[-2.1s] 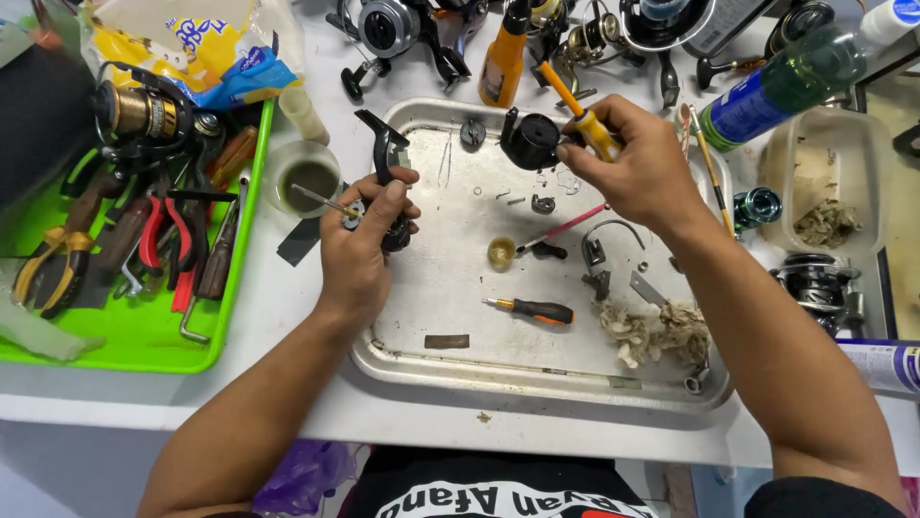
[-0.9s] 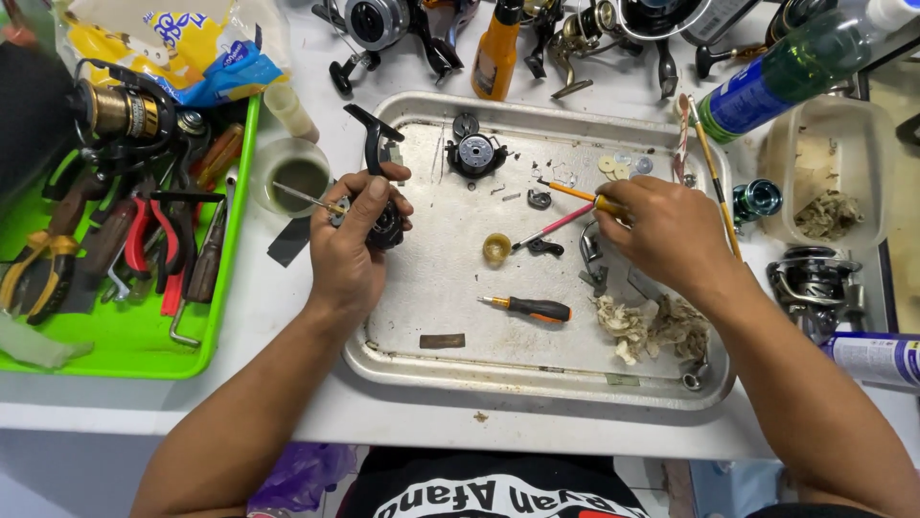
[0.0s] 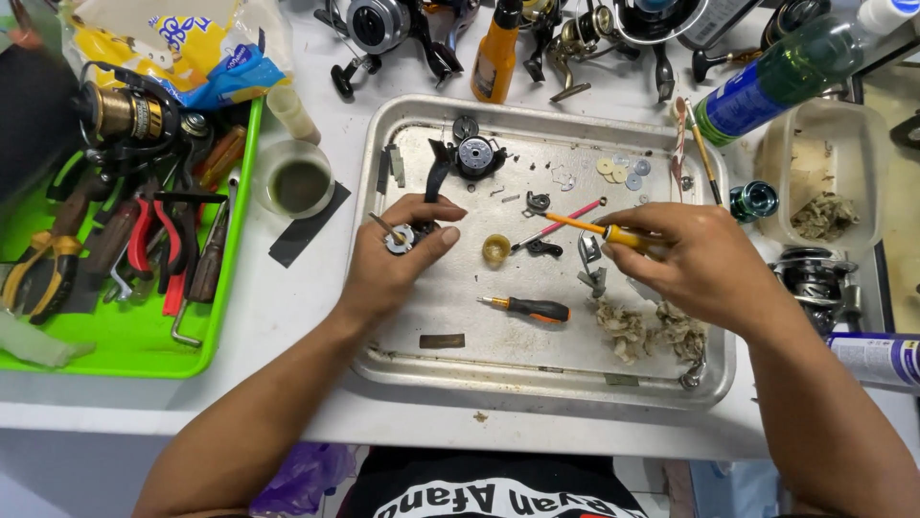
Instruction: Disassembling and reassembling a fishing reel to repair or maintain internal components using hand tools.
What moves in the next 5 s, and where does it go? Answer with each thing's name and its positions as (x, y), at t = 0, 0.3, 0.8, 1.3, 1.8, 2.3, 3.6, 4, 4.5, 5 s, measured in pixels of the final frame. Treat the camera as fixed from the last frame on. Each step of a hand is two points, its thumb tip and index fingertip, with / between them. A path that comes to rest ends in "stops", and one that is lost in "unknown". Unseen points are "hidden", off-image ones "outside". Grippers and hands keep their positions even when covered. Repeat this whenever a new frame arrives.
black fishing reel body: (413, 230) (435, 251) (430, 254) (443, 264) (405, 237) (402, 228) (439, 265) (422, 242) (382, 215) (384, 216)
yellow screwdriver: (608, 232) (576, 256) (577, 239) (511, 248) (578, 155) (578, 214) (508, 257) (552, 214) (567, 153) (561, 149)
left hand: (457, 232)/(462, 217) (480, 260)/(485, 228) (476, 258)/(477, 255) (486, 273)/(482, 263) (441, 220)/(443, 224) (447, 223)/(451, 204) (486, 264)/(483, 260) (469, 246)/(473, 234) (374, 181)/(393, 175) (376, 184)/(395, 180)
right hand: (611, 251)/(603, 229) (581, 280)/(569, 253) (575, 262)/(568, 246) (499, 267)/(491, 254) (563, 182)/(560, 171) (561, 226)/(556, 225) (502, 262)/(490, 248) (528, 233)/(528, 217) (562, 172)/(567, 168) (546, 172)/(557, 172)

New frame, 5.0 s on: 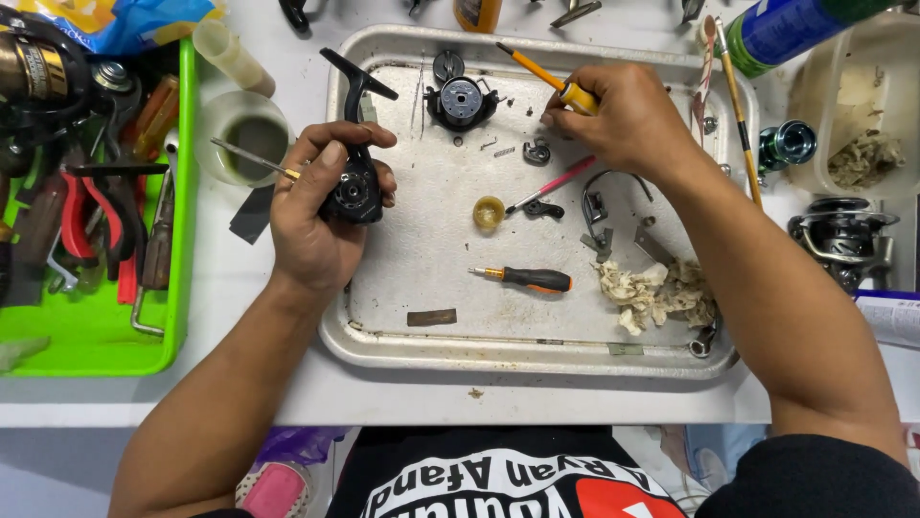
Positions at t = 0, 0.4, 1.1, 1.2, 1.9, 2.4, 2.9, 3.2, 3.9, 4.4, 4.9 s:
black fishing reel body: (352, 189) (358, 189) (360, 191) (360, 191) (356, 190) (346, 184) (335, 186) (374, 210) (392, 259) (400, 263) (419, 271)
yellow screwdriver: (565, 89) (599, 114) (583, 124) (578, 123) (593, 116) (479, 241) (474, 242) (536, 204) (557, 255) (572, 273) (572, 276)
left hand: (339, 150)/(363, 142) (342, 152)/(364, 141) (347, 153)/(369, 142) (345, 154)/(367, 142) (340, 154)/(364, 141) (330, 141)/(350, 159) (286, 135)/(349, 142) (422, 199)/(425, 190) (454, 259)/(466, 254) (457, 268)/(468, 267) (467, 278)/(474, 273)
right hand: (547, 119)/(560, 118) (592, 138)/(579, 132) (569, 158)/(572, 137) (562, 156)/(566, 134) (577, 157)/(578, 141) (493, 258)/(480, 236) (486, 267)/(476, 239) (504, 219)/(496, 208) (549, 272)/(547, 236) (575, 289)/(565, 260) (592, 274)/(576, 269)

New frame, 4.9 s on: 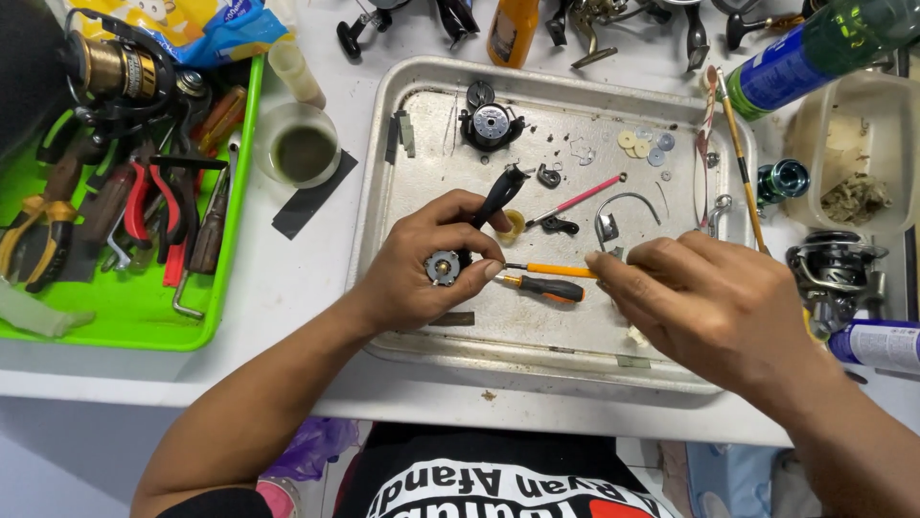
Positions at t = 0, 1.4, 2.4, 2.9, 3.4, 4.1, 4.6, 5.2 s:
black fishing reel body: (453, 259) (423, 212) (421, 215) (434, 222) (435, 224) stops
yellow screwdriver: (589, 272) (566, 229) (561, 225) (547, 266) (528, 263) (522, 267) (519, 262) (517, 262)
left hand: (496, 267)/(501, 265) (416, 166)/(453, 172) (416, 167)/(456, 174) (421, 171)/(471, 177) (425, 171)/(472, 179) (440, 185)/(475, 183) (442, 183)/(473, 180) (436, 174)/(473, 185)
right hand: (608, 271)/(593, 266) (590, 243)/(574, 224) (585, 245)/(566, 210) (567, 269)/(548, 264) (538, 267)/(529, 256) (535, 288)/(549, 260) (524, 278)/(554, 264) (515, 299)/(522, 231)

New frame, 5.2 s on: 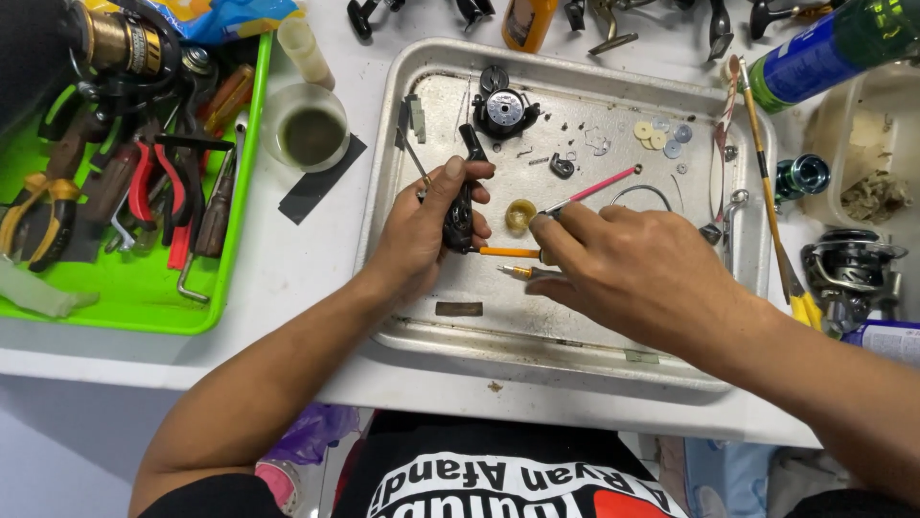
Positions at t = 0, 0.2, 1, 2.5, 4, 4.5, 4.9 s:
black fishing reel body: (457, 216) (458, 217) (452, 211) (438, 191) (442, 206) (451, 217) (453, 220)
yellow screwdriver: (535, 253) (534, 248) (528, 248) (524, 265) (508, 262) (512, 268) (515, 270)
left hand: (456, 160)/(491, 173) (457, 160)/(491, 176) (459, 161)/(486, 161) (468, 191)/(484, 151) (474, 212)/(488, 158) (486, 225)/(505, 170) (487, 232)/(511, 174)
right hand: (532, 291)/(542, 221) (533, 261)/(580, 246) (526, 261)/(571, 257) (526, 301)/(532, 256) (514, 267)/(504, 264) (519, 276)/(507, 266) (522, 276)/(506, 279)

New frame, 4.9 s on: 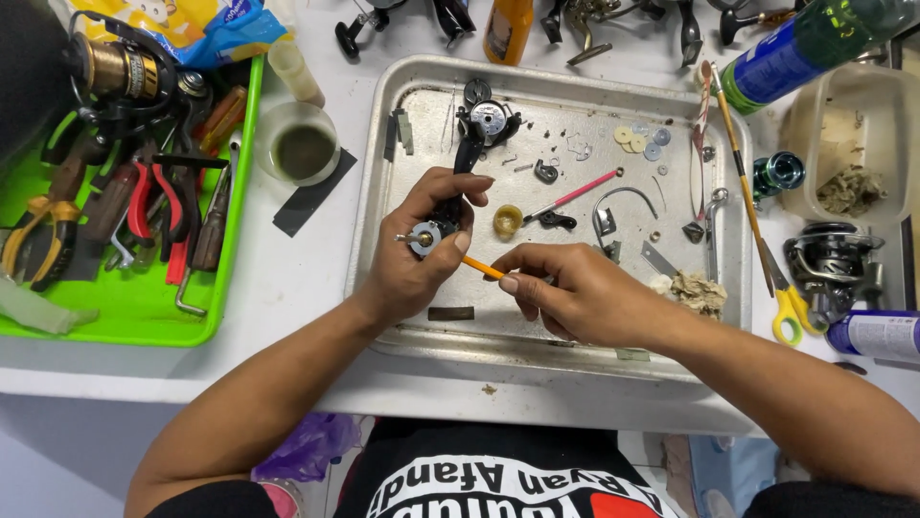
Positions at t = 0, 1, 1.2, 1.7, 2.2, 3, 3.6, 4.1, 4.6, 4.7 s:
black fishing reel body: (434, 226) (422, 196) (426, 189) (420, 174) (414, 167) (402, 152) (406, 160) (421, 182) (409, 203) (408, 201)
yellow screwdriver: (499, 273) (658, 182) (664, 178) (653, 168) (652, 168) (681, 187) (786, 178) (792, 178) (661, 268) (653, 274)
crumpled dirty tissue: (691, 294) (691, 294) (691, 294) (691, 294) (691, 294) (691, 294) (691, 294) (691, 294) (679, 311) (671, 310)
left hand: (467, 236)/(488, 180) (403, 166)/(436, 153) (403, 168)/(443, 150) (389, 157)/(441, 142) (388, 156)/(425, 145) (347, 145)/(430, 139) (368, 152)/(413, 137) (447, 198)/(450, 160) (415, 232)/(431, 185) (416, 230)/(430, 184)
right hand: (505, 278)/(491, 283) (647, 201)/(636, 165) (653, 197)/(642, 159) (649, 203)/(648, 149) (656, 195)/(658, 165) (659, 196)/(664, 192) (757, 164)/(740, 170) (749, 172)/(753, 181) (649, 301)/(632, 266) (649, 302)/(639, 289)

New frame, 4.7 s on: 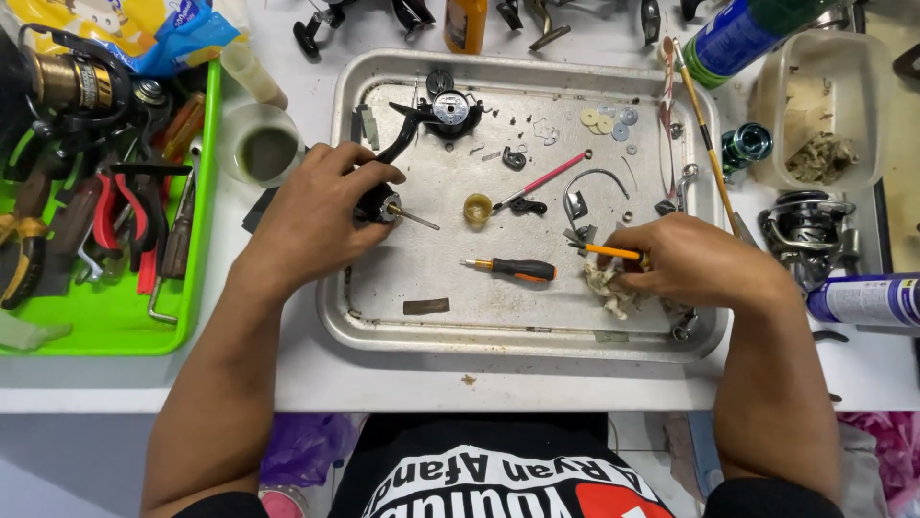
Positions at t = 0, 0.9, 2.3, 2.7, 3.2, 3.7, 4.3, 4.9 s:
black fishing reel body: (377, 197) (353, 183) (393, 223) (407, 216) (407, 224) (413, 221) (394, 217) (394, 217)
yellow screwdriver: (628, 255) (795, 214) (682, 208) (668, 216) (638, 228) (634, 232) (592, 281) (592, 280)
crumpled dirty tissue: (621, 283) (683, 258) (622, 237) stops
small dark chrome reel cap: (666, 207) (666, 207) (666, 207) (610, 212) (563, 239) (564, 260) (514, 288) (511, 287)
left hand: (387, 226)/(397, 179) (387, 197)/(384, 163) (409, 253)/(406, 211) (418, 212)/(435, 199) (427, 252)/(413, 203) (438, 254)/(419, 189) (520, 305)/(512, 273) (508, 293)/(517, 276)
right hand: (625, 283)/(616, 271) (732, 237)/(726, 224) (663, 226)/(678, 204) (610, 231)/(611, 205) (561, 253)/(556, 226) (571, 271)/(561, 245) (520, 299)/(519, 277) (520, 292)/(519, 276)

